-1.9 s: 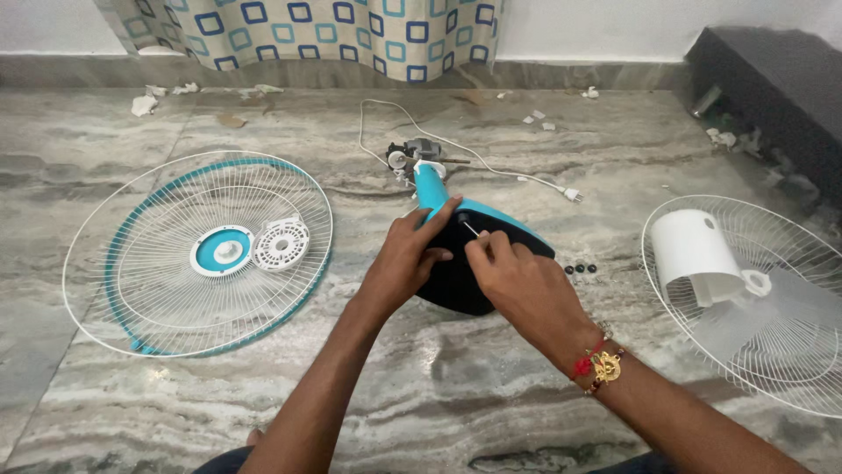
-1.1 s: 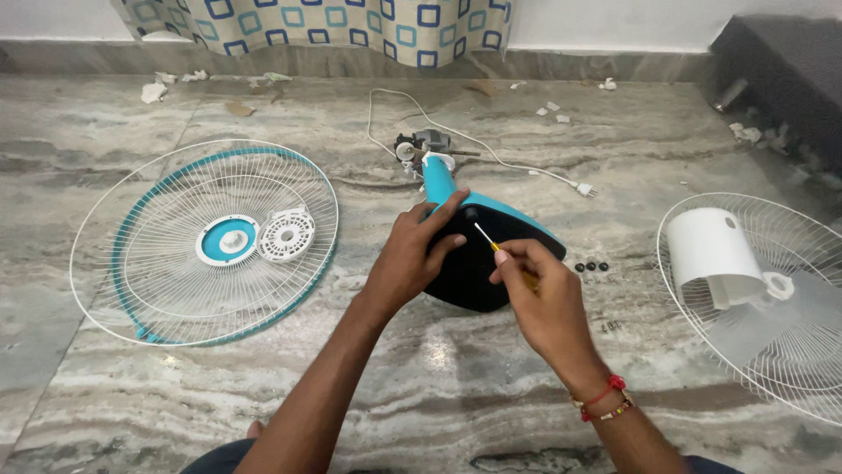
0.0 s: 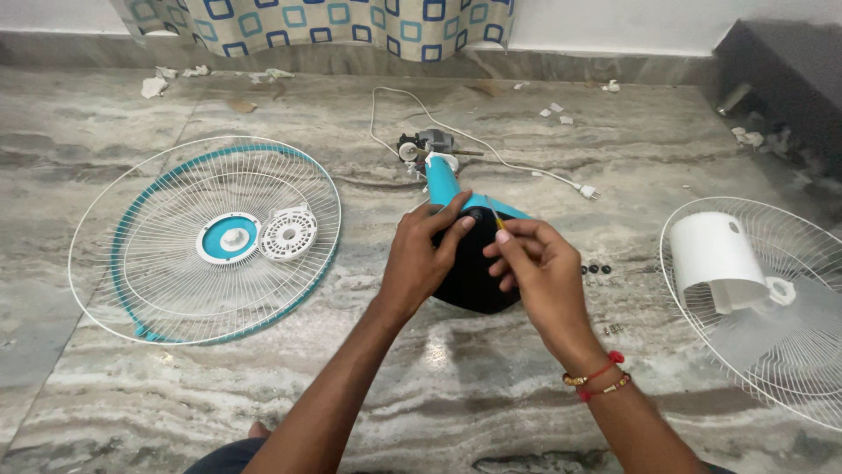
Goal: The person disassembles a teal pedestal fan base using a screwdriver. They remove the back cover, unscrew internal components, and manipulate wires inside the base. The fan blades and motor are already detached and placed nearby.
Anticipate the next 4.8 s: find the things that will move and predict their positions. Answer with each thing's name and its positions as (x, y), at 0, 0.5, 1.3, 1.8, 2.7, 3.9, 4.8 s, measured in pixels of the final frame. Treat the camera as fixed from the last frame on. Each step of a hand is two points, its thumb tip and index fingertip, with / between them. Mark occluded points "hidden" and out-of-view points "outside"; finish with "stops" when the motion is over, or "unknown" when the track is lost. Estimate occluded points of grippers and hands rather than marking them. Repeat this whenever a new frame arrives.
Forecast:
yellow-handled screwdriver: (503, 230) (499, 249) (502, 244) (498, 236) (500, 256) (500, 241) (495, 248)
left hand: (469, 222)/(469, 191) (467, 229)/(470, 188) (467, 244)/(473, 185) (466, 248)/(475, 188) (454, 251)/(471, 188) (464, 222)/(462, 192) (467, 222)/(465, 195)
right hand: (502, 235)/(499, 227) (502, 250)/(491, 251) (508, 242)/(493, 250) (500, 241)/(506, 242) (503, 259)/(493, 258) (500, 245)/(496, 243) (501, 250)/(492, 250)

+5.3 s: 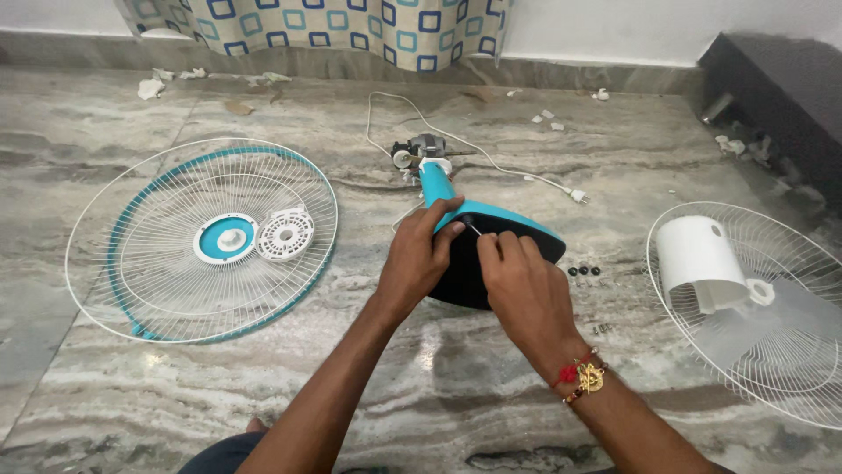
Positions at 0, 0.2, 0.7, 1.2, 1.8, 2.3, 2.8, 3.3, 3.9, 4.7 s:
yellow-handled screwdriver: (483, 237) (496, 246) (507, 253) (512, 286) (501, 252) (501, 241) (514, 250) (507, 255) (505, 247) (498, 240)
right hand: (498, 261)/(494, 253) (484, 251)/(500, 244) (504, 255)/(503, 257) (515, 269)/(498, 277) (507, 250)/(491, 258) (501, 245)/(506, 243) (506, 257)/(515, 241) (504, 256)/(504, 252) (513, 239)/(498, 255) (491, 251)/(505, 242)

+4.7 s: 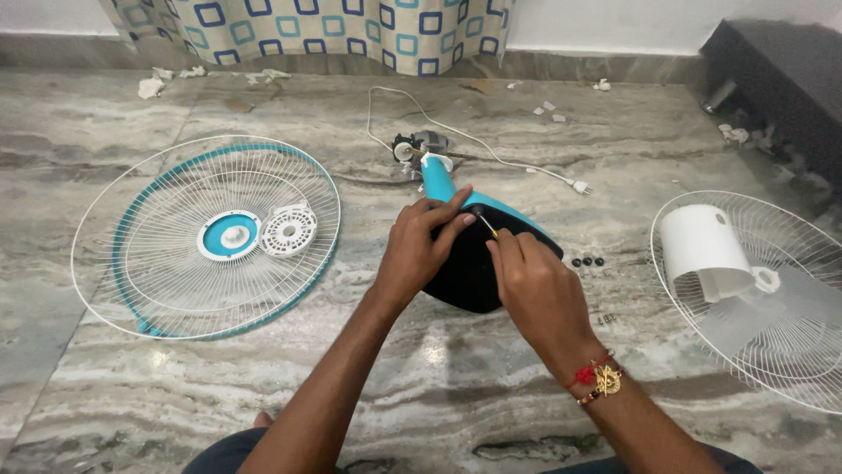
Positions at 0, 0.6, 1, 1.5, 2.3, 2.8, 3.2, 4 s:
yellow-handled screwdriver: (497, 236) (502, 244) (501, 239) (492, 229) (566, 266) (552, 345) (543, 355) (544, 353)
left hand: (469, 220)/(468, 188) (467, 219)/(466, 187) (468, 219)/(467, 188) (469, 224)/(467, 189) (467, 222)/(466, 190) (466, 225)/(468, 188) (465, 231)/(469, 189) (462, 249)/(473, 188)
right hand: (490, 247)/(504, 237) (508, 241)/(496, 253) (502, 236)/(494, 249) (514, 253)/(507, 231) (560, 269)/(568, 267) (537, 328)/(555, 328) (530, 342)/(551, 341) (475, 220)/(493, 207)

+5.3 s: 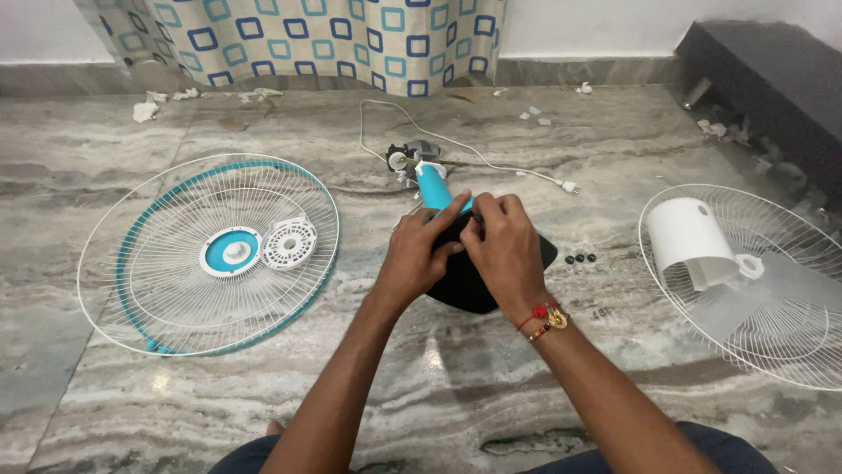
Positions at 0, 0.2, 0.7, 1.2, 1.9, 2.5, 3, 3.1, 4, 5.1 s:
teal fan base with neck: (439, 200) (440, 201) (439, 200) (439, 201) (431, 209) (426, 228) (432, 231) (426, 225) stops
black base cover: (472, 263) (473, 264) (475, 263) (473, 265) (476, 268) (456, 273) (461, 277) (456, 269) stops
small black rubber foot: (476, 217) (478, 216) (480, 217) (482, 228) (554, 236) (558, 274) (550, 284) (546, 284) (501, 307) (477, 298)
small metal screw: hidden hidden hidden hidden hidden hidden hidden hidden (506, 310) (538, 292)
left hand: (458, 250)/(467, 192) (457, 251)/(466, 193) (458, 250)/(466, 191) (457, 251)/(465, 193) (436, 259)/(440, 207) (413, 285)/(395, 239) (436, 297)/(416, 233) (445, 301)/(428, 242) (504, 317)/(504, 297) (489, 307)/(495, 291)
right hand: (470, 221)/(477, 209) (471, 218)/(482, 208) (477, 213)/(482, 213) (471, 231)/(478, 219) (555, 243)/(555, 231) (562, 276)/(560, 268) (556, 291)/(553, 278) (554, 293)/(552, 280) (510, 310)/(501, 293) (557, 304)/(546, 288)

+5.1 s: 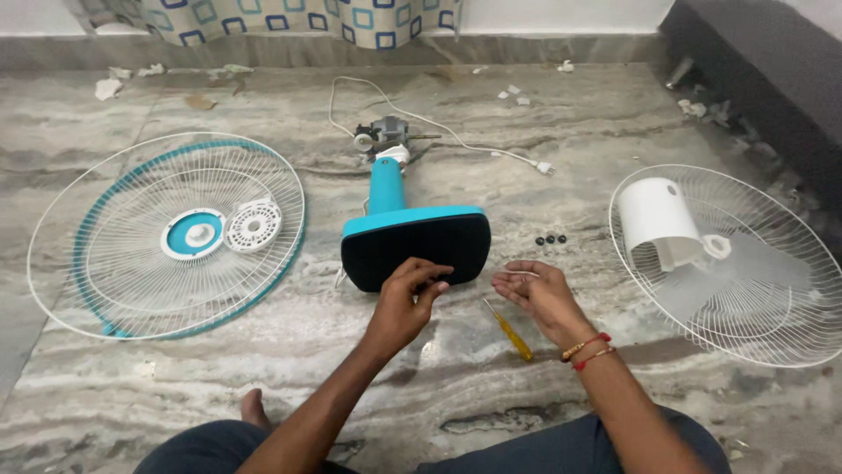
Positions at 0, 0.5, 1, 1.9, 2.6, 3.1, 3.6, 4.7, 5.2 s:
small black rubber foot: (435, 278) (446, 277) (448, 279) (452, 274) (550, 234) hidden hidden (568, 241) (568, 241)
small metal screw: (501, 273) (537, 279) (531, 280) hidden hidden hidden hidden hidden hidden
left hand: (444, 286)/(451, 271) (451, 283)/(453, 269) (453, 285)/(454, 269) (450, 283)/(450, 253) (427, 250)/(417, 206) (429, 252)/(414, 205) (424, 252)/(414, 207) (412, 255)/(388, 209) (413, 254)/(388, 207)
right hand: (518, 285)/(509, 269) (529, 283)/(542, 276) (532, 283)/(532, 273) (461, 278)/(454, 267) (555, 239)/(553, 227) (537, 239)/(524, 223) (549, 238)/(541, 219) (549, 269)/(550, 261) (550, 253)/(553, 249)

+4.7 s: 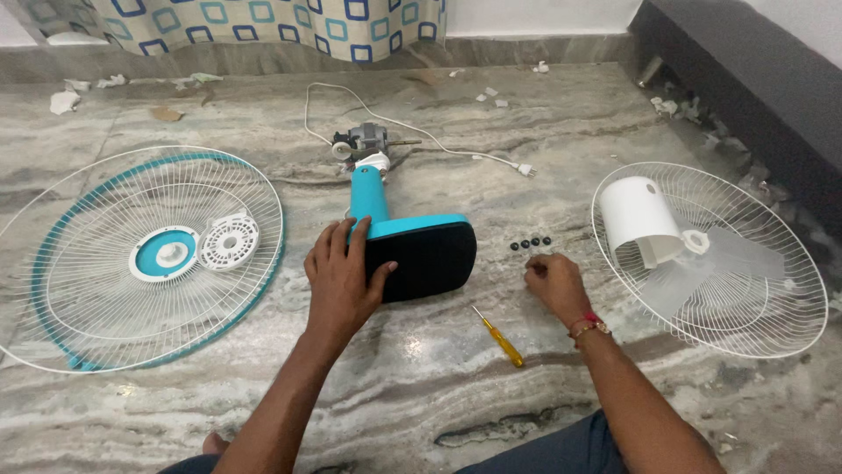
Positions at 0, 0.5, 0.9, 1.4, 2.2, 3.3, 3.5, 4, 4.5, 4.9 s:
black base cover: (405, 263) (405, 263) (405, 263) (405, 263) (405, 263) (410, 270) (411, 270) (415, 271) (419, 279) (426, 279)
left hand: (393, 266)/(365, 220) (393, 265)/(366, 218) (396, 263)/(366, 218) (396, 264)/(366, 219) (392, 265)/(364, 217) (364, 284)/(321, 262) (356, 286)/(330, 277) (355, 288)/(337, 277) (345, 282)/(338, 282) (350, 287)/(341, 288)
right hand: (530, 273)/(531, 265) (530, 257)/(533, 252) (522, 260)/(523, 254) (522, 259)/(524, 254) (545, 229)/(549, 230) (485, 256)/(490, 241) (480, 263)/(483, 249) (477, 274)/(483, 256) (478, 273)/(489, 260) (492, 272)/(499, 262)

